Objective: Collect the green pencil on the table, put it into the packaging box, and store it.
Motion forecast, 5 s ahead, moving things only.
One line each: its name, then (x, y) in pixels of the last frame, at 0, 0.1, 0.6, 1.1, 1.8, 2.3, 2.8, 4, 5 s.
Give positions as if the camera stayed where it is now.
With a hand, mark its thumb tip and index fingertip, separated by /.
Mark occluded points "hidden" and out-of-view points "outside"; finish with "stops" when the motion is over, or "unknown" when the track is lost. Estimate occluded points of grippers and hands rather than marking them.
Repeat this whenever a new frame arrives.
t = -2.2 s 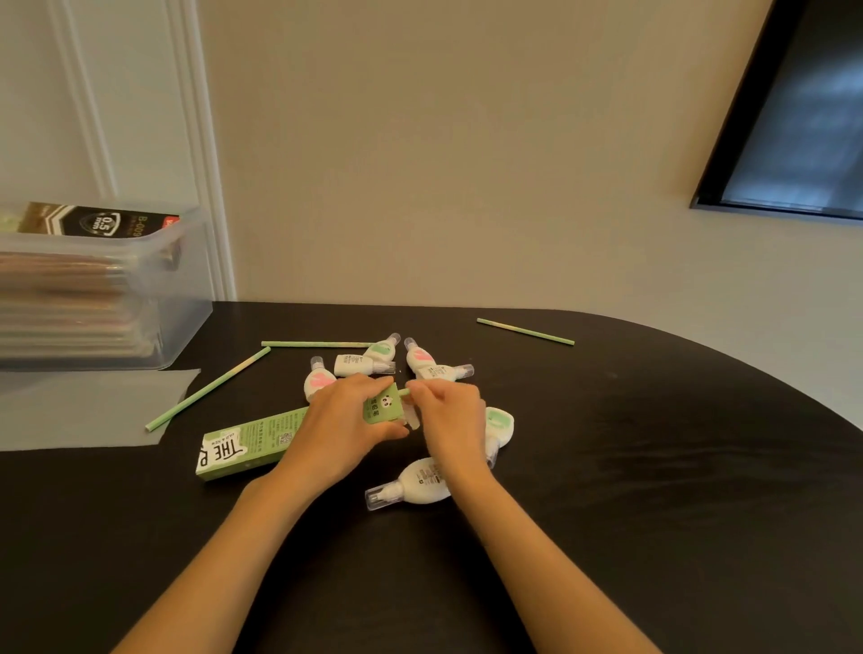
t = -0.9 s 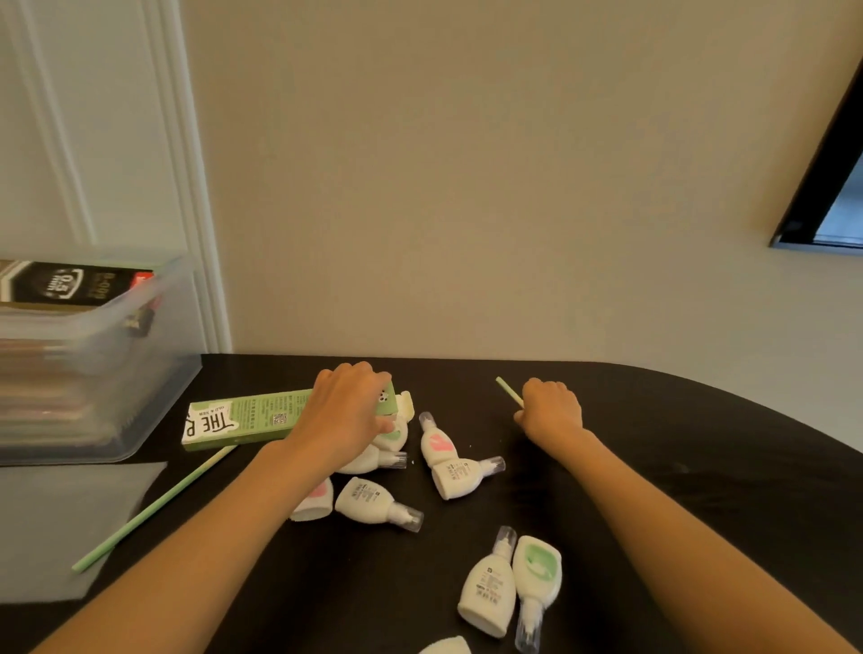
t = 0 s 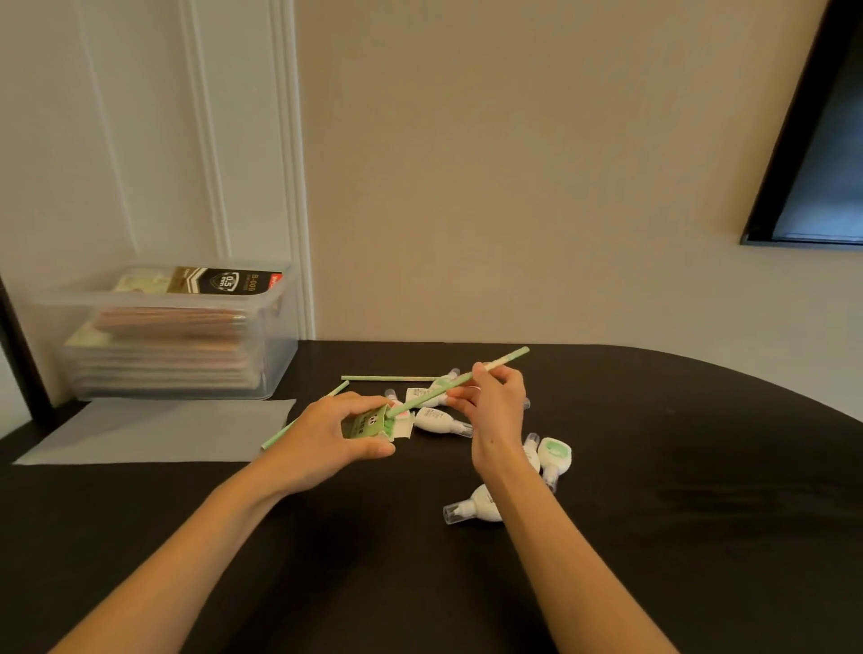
green pencil box: (353, 427) (357, 432) (275, 484) (201, 468) (199, 433) (222, 427) (269, 425) (329, 438) (325, 464)
green pencil: (456, 382) (452, 385) (378, 425) hidden hidden hidden hidden hidden hidden
green pencil: (305, 415) (305, 415) (305, 415) (305, 415) (339, 375) (365, 357) (415, 337) (471, 413) hidden
green pencil: (394, 378) (394, 378) (394, 378) (394, 378) (394, 378) (394, 378) (416, 358) (469, 415) hidden
left hand: (398, 441)/(397, 386) (402, 444)/(400, 391) (391, 449)/(376, 395) (302, 416)/(286, 386) (287, 406)/(270, 369) (306, 426)/(295, 379) (347, 424)/(337, 374) (406, 440)/(412, 394) (424, 459)/(416, 402)
right hand: (476, 363)/(476, 361) (463, 367)/(463, 365) (414, 413)/(397, 410) (361, 404)/(340, 388) (343, 378)/(337, 371) (370, 368)/(370, 360) (406, 329)/(395, 338) (485, 421)/(463, 407) (435, 437)/(422, 406)

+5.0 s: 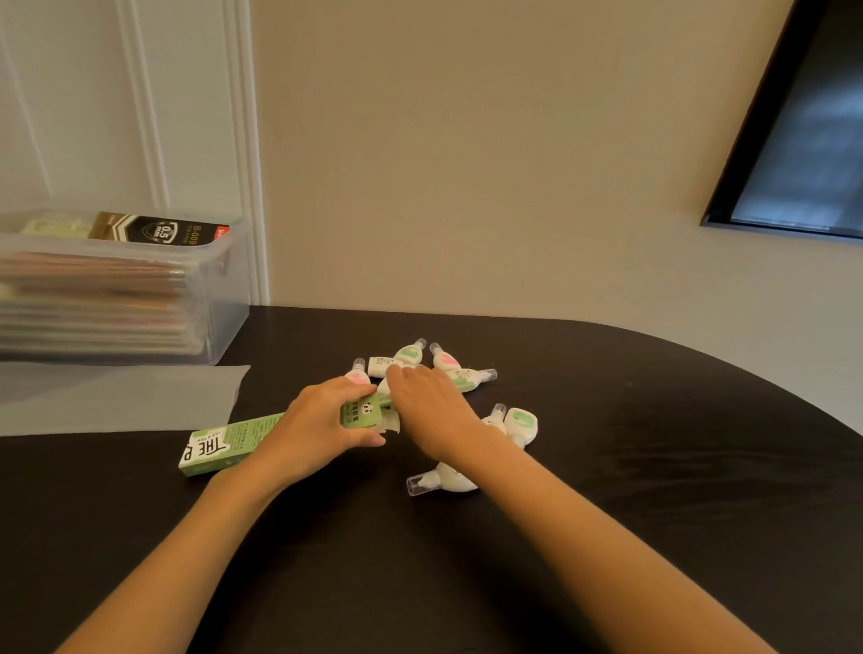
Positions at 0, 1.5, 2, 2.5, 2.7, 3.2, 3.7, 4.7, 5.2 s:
green pencil box: (276, 434) (365, 387) (370, 375) (371, 378) (372, 375) (375, 376) (375, 377) (374, 379) (399, 342)
left hand: (387, 429)/(379, 369) (387, 308)/(312, 244) (373, 304)/(347, 292) (382, 306)/(376, 296) (381, 311)/(372, 301) (380, 310)/(363, 298) (381, 309)/(367, 299) (364, 304)/(369, 290) (330, 348)/(335, 386)
right hand: (399, 407)/(386, 373) (379, 325)/(352, 347) (395, 291)/(359, 317) (391, 289)/(375, 307) (392, 293)/(382, 288) (395, 283)/(379, 281) (392, 282)/(376, 288) (390, 304)/(379, 283) (468, 296)/(451, 290)

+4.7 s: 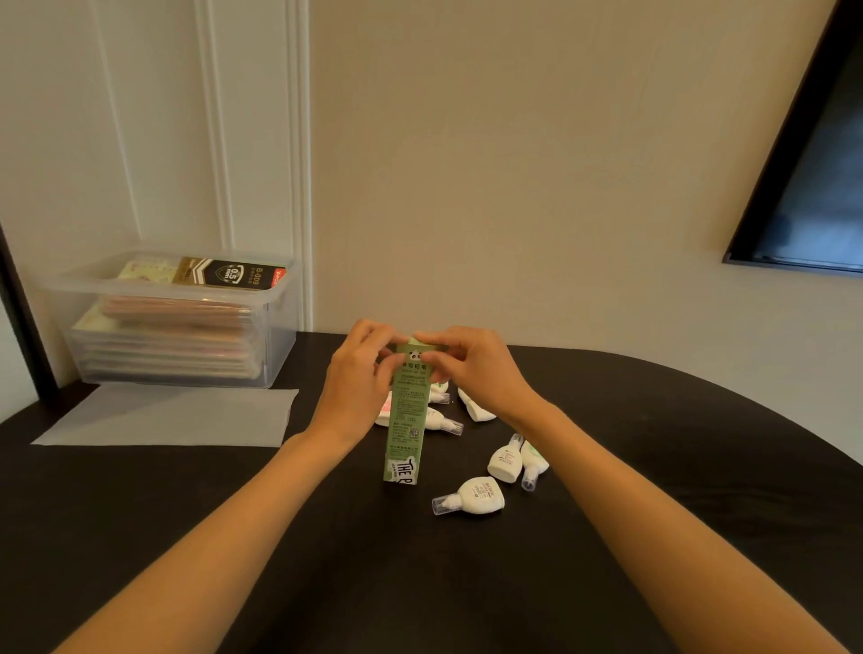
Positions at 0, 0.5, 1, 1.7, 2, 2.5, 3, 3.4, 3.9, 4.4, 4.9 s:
green pencil box: (407, 414) (429, 379) (407, 324) (258, 227) (218, 234) (217, 229) (236, 227) (249, 232) (213, 244) (221, 258) (220, 256)
pack of blue and green pens: hidden hidden hidden hidden (197, 162) (197, 162) (197, 162) (231, 203) (124, 208) (140, 233) (109, 242)
left hand: (401, 350)/(405, 338) (370, 383)/(372, 413) (352, 322)/(343, 309) (197, 228)/(210, 227) (160, 233)/(171, 233) (175, 234)/(187, 265) (169, 250)/(175, 264) (242, 263)/(228, 273) (117, 271)/(134, 274) (138, 260)/(128, 251) (147, 241)/(155, 255)
right hand: (423, 351)/(414, 332) (490, 342)/(475, 335) (462, 319)/(456, 303) (299, 243)/(303, 229) (251, 239)/(262, 229) (252, 241)/(258, 240) (268, 240)/(274, 239) (282, 247)/(289, 243) (250, 259)/(251, 248) (259, 263)/(263, 256) (249, 266)/(248, 260)

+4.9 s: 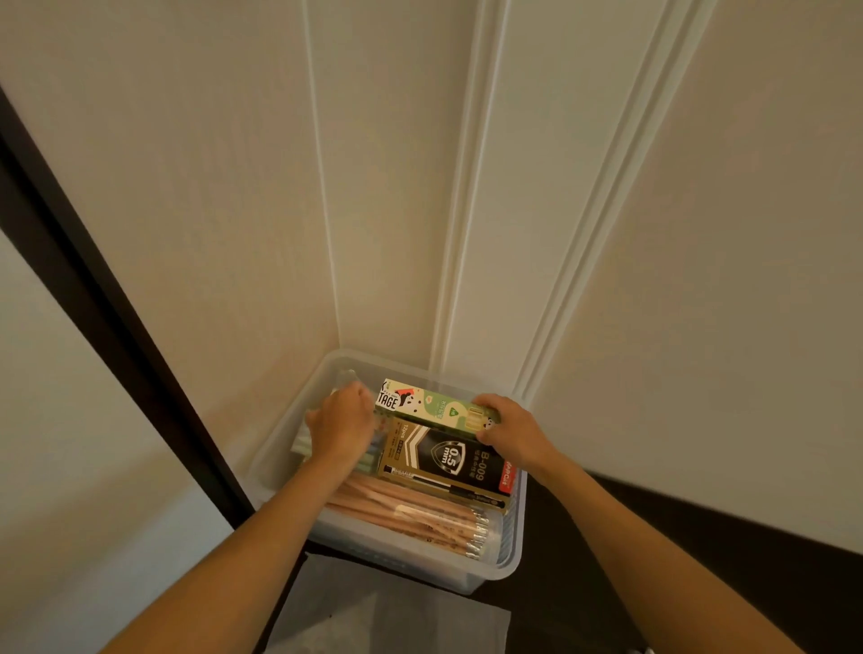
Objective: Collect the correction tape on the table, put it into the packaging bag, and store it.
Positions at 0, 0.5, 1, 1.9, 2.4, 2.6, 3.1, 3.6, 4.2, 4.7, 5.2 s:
pack of blue and green pens: (330, 445) (331, 441) (352, 446) (352, 446) hidden hidden hidden hidden hidden hidden hidden
translucent plastic bag: (391, 611) (391, 611) (391, 611) outside outside outside outside outside outside outside outside
left hand: (360, 386)/(369, 413) (388, 385)/(385, 389) (600, 583)/(586, 578) outside outside outside outside outside outside outside outside
right hand: (474, 429)/(469, 402) (518, 433)/(515, 394) (719, 630)/(734, 574) outside outside outside outside outside outside outside outside

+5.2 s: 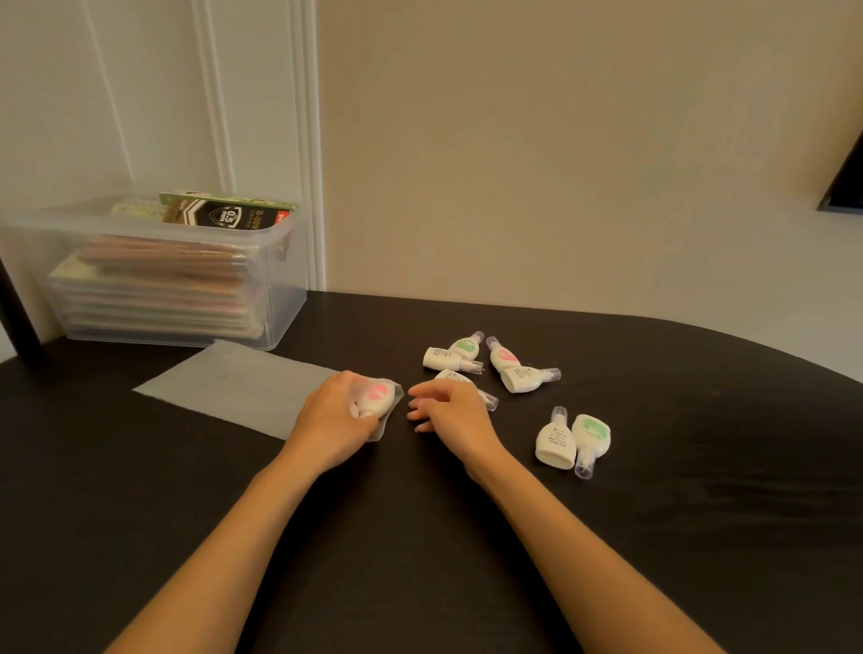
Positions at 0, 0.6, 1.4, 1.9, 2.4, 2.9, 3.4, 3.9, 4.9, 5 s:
translucent plastic bag: (267, 391) (295, 388) (377, 375) (373, 365) (374, 363) (370, 361) (373, 357) (378, 355) (394, 360) (389, 362)
white correction bottle, pink label: (375, 396) (393, 414) (409, 405) (405, 388) (406, 383) stops
white correction bottle, green label: (460, 384) (460, 384) (460, 384) (460, 384) (462, 380) (405, 398) (385, 403) (380, 391) (378, 377) (375, 378)
left hand: (377, 408)/(368, 373) (391, 429)/(380, 397) (392, 410)/(390, 402) (391, 392)/(392, 383) (376, 385)/(374, 380) (380, 369)/(382, 370) (400, 394)/(390, 379) (391, 398)/(366, 371) (369, 393)/(365, 407) (372, 396)/(365, 409)
right hand: (428, 406)/(408, 392) (429, 401)/(418, 406) (453, 412)/(443, 417) (460, 399)/(449, 401) (485, 374)/(474, 375) (429, 378)/(430, 392) (442, 395)/(451, 381) (426, 395)/(441, 380) (432, 407)/(441, 421) (434, 411)/(436, 415)

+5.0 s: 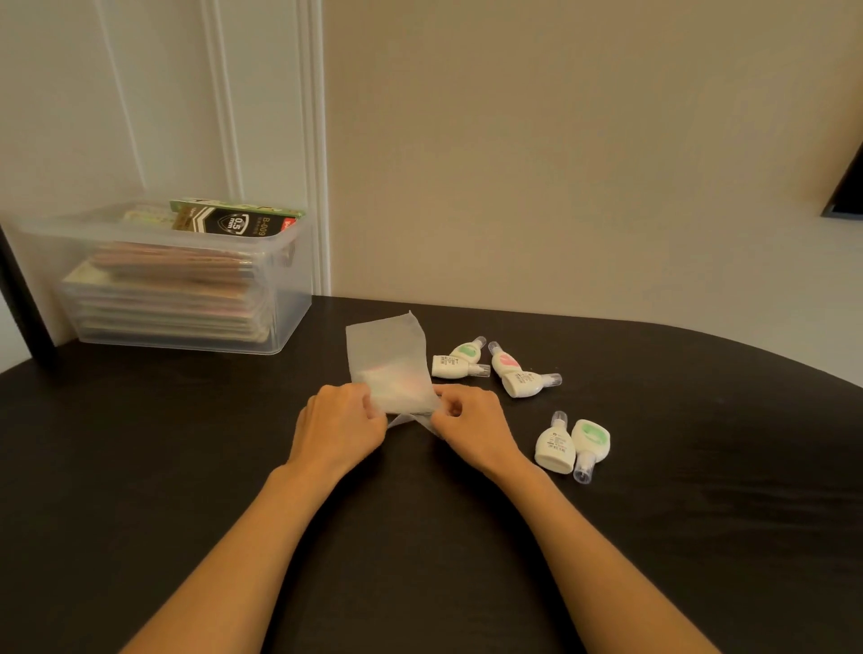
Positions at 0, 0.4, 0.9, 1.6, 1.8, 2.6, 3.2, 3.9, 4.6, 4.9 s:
translucent plastic bag: (391, 367) (398, 373) (398, 364) (398, 373) (401, 375) (395, 373) (397, 375) (405, 375) (409, 379) (412, 378)
white correction bottle, blue label: (556, 446) (556, 446) (556, 446) hidden hidden (436, 412) (415, 415) (419, 408) (423, 410) (432, 409)
left hand: (375, 400)/(367, 413) (393, 405)/(374, 392) (380, 400)/(374, 406) (416, 406)/(397, 363) (409, 409)/(395, 356) (402, 381)/(405, 379) (409, 390)/(415, 384) (423, 403)/(417, 384) (392, 397)/(392, 383) (401, 395)/(404, 388)
right hand: (436, 416)/(437, 420) (437, 422)/(447, 429) (441, 427)/(444, 435) (505, 433)/(519, 410) (500, 451)/(509, 398) (435, 414)/(442, 398) (433, 407)/(439, 424) (447, 425)/(453, 437) (517, 413)/(508, 388) (567, 436)/(613, 410)

